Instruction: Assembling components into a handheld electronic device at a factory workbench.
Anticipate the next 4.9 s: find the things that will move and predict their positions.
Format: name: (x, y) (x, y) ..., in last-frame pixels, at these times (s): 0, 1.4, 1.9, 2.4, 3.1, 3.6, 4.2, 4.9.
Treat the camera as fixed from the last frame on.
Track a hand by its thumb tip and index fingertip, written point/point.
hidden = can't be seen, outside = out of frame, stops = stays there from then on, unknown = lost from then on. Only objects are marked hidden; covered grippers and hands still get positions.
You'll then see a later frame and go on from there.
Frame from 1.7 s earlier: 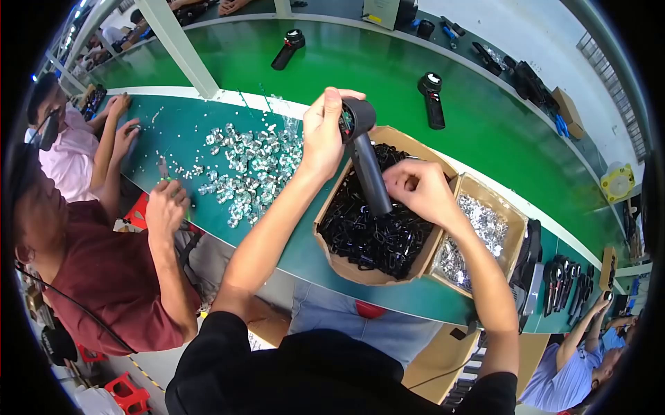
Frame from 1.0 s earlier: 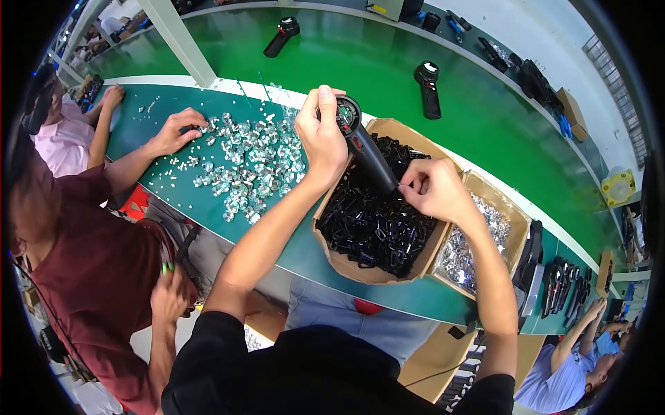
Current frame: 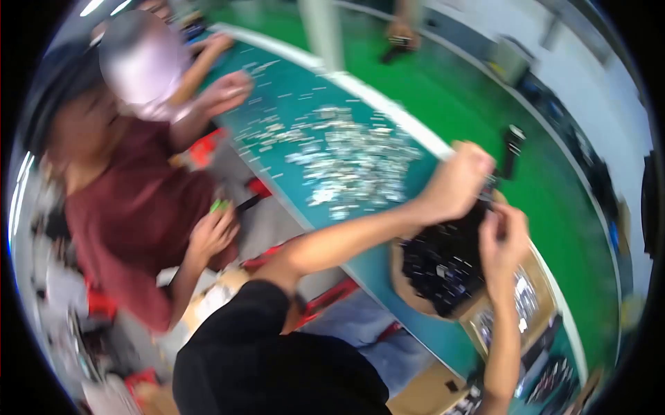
black handheld fan body: (490, 197) (484, 193) (482, 192) (478, 188) (495, 199) (491, 205) (493, 208) (482, 214)
left hand: (485, 159)/(485, 161) (475, 152)/(487, 165) (470, 148)/(484, 163) (468, 147)/(484, 162) (492, 161)/(500, 172) (487, 222)/(501, 183) (484, 221)/(503, 182) (480, 220)/(499, 186)
right hand: (494, 215)/(496, 204) (490, 218)/(495, 209) (485, 219)/(491, 205) (480, 211)/(485, 201) (496, 215)/(505, 203) (492, 219)/(488, 210) (492, 222)/(490, 208) (482, 220)/(471, 220)

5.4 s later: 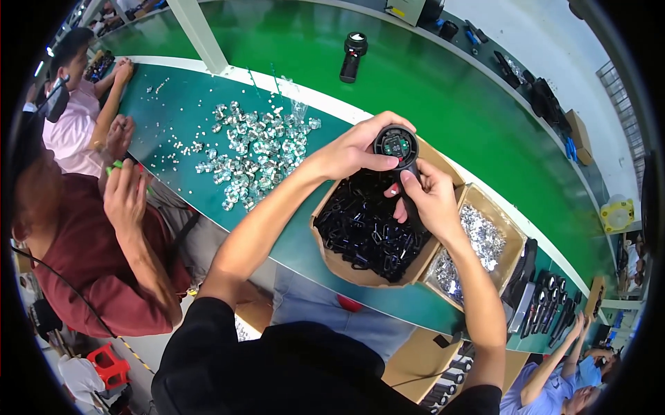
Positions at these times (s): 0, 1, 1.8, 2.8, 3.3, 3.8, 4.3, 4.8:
black handheld fan body: (402, 163) (411, 153) (411, 142) (408, 159) (410, 164) (410, 167) (407, 171) (406, 177)
small silver switch piece: hidden hidden (453, 233) (428, 165) (431, 170) (434, 171) (422, 178) (418, 186)
left hand: (400, 165)/(413, 132) (398, 174)/(414, 121) (398, 164)/(398, 135) (399, 179)/(396, 154) (398, 180)/(397, 157) (395, 183)/(395, 164) unknown
right hand: (401, 170)/(395, 177) (414, 167)/(417, 162) (456, 232)/(459, 228) (430, 164)/(429, 158) (436, 171)/(433, 167) (437, 177)/(437, 165) (423, 179)/(428, 172) (427, 190)/(428, 180)

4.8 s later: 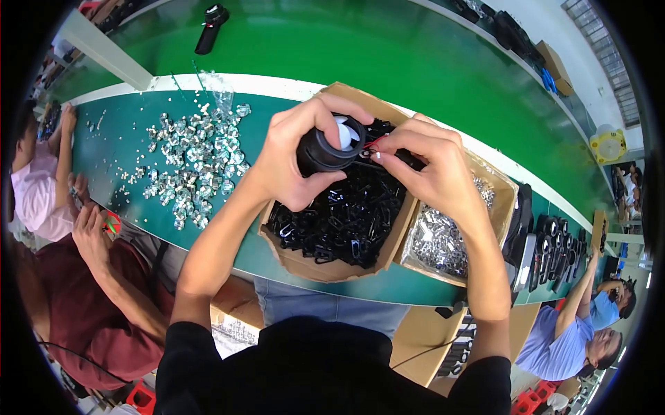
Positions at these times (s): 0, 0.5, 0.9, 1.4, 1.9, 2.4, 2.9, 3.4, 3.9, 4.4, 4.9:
black handheld fan body: (351, 147) (354, 152) (360, 151) (368, 153) (376, 143) (370, 132) (369, 139) (364, 125) (409, 38) (394, 38) (394, 38)
small silver switch piece: (371, 154) (369, 162) (371, 157) (374, 150) (372, 139) (371, 129) (372, 127) (374, 125) hidden hidden hidden
left hand: (341, 171)/(332, 144) (340, 178)/(328, 148) (345, 177)/(356, 133) (344, 175)/(362, 155) (349, 164)/(370, 138) (342, 161)/(362, 139) (343, 173)/(360, 159) (349, 152)/(364, 104) (336, 116)/(326, 59) (322, 114)/(324, 76) (341, 111)/(342, 83)
right hand: (383, 156)/(381, 145) (389, 158)/(378, 144) (387, 160)/(383, 144) (383, 170)/(397, 146) (392, 160)/(389, 146) (391, 181)/(379, 174) (392, 159)/(390, 143) (406, 147)/(402, 103) (424, 62)/(435, 52) (491, 109)/(502, 105) (523, 253)/(538, 244)

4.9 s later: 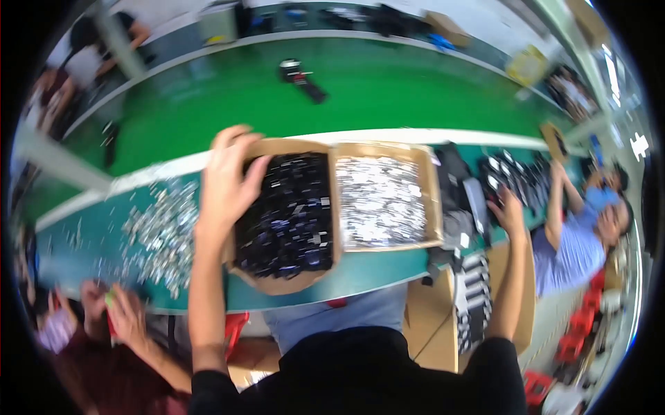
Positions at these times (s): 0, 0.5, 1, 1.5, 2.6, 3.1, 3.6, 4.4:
black handheld fan body: (494, 185) (448, 176) (303, 158) (247, 161) (266, 161) (273, 196) (290, 160) (256, 156)
left hand: (265, 157)/(258, 137) (269, 157)/(263, 149) (265, 167)/(262, 128) (247, 156)/(246, 127) (264, 151)/(263, 142) (257, 148)/(275, 146) (286, 174)/(281, 134) (241, 144)/(248, 142)
right hand: (489, 205)/(500, 190) (507, 202)/(521, 183) (352, 167)/(352, 129) (293, 161)/(280, 144) (308, 171)/(294, 160) (296, 189)/(286, 180) (305, 147)/(303, 143) (291, 198)/(287, 188)

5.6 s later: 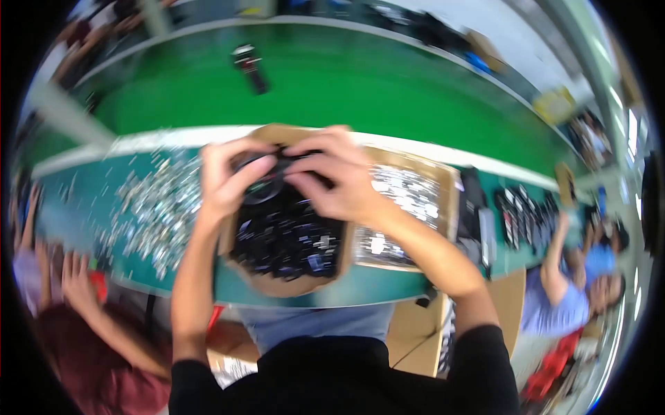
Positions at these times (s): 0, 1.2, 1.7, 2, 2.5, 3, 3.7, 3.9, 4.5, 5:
black handheld fan body: (279, 171) (268, 163) (275, 174) (263, 170) (277, 173) (332, 92) (369, 75) (369, 75) (369, 75) (316, 67)
left hand: (269, 160)/(272, 149) (251, 152)/(259, 128) (259, 162)/(265, 140) (249, 157)/(257, 136) (268, 160)/(277, 139) (268, 139)/(248, 97) (278, 142)/(265, 108) (280, 147)/(270, 117) (276, 146)/(269, 127) (266, 130)/(246, 101)
right hand: (298, 178)/(299, 169) (282, 190)/(280, 181) (279, 196)/(293, 210) (274, 195)/(279, 201) (289, 196)/(286, 194) (340, 111)/(340, 97) (410, 98)/(421, 71) (479, 135)/(479, 119) (390, 97)/(400, 90) (330, 102)/(342, 86)

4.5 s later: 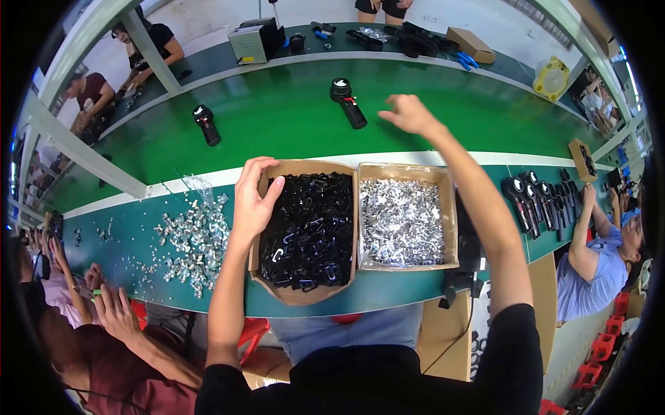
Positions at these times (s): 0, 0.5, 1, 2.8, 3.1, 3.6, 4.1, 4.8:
black handheld fan body: (347, 102) (305, 105) (289, 170) (308, 169) (305, 166) (293, 185) (303, 175) (302, 175)
small silver switch piece: hidden hidden (390, 191) hidden hidden (307, 187) hidden hidden
left hand: (281, 179)/(273, 164) (270, 166)/(251, 145) (285, 179)/(268, 146) (310, 184)/(287, 157) (306, 185)/(284, 154) (299, 200)/(284, 165) (306, 192)/(286, 161) (307, 189)/(286, 161)
right hand: (379, 117)/(388, 108) (322, 133)/(331, 118) (383, 193)/(386, 182) (325, 171)/(323, 168) (328, 172)/(327, 168) (315, 191)/(314, 186) (318, 182)/(317, 177) (320, 184)/(312, 175)

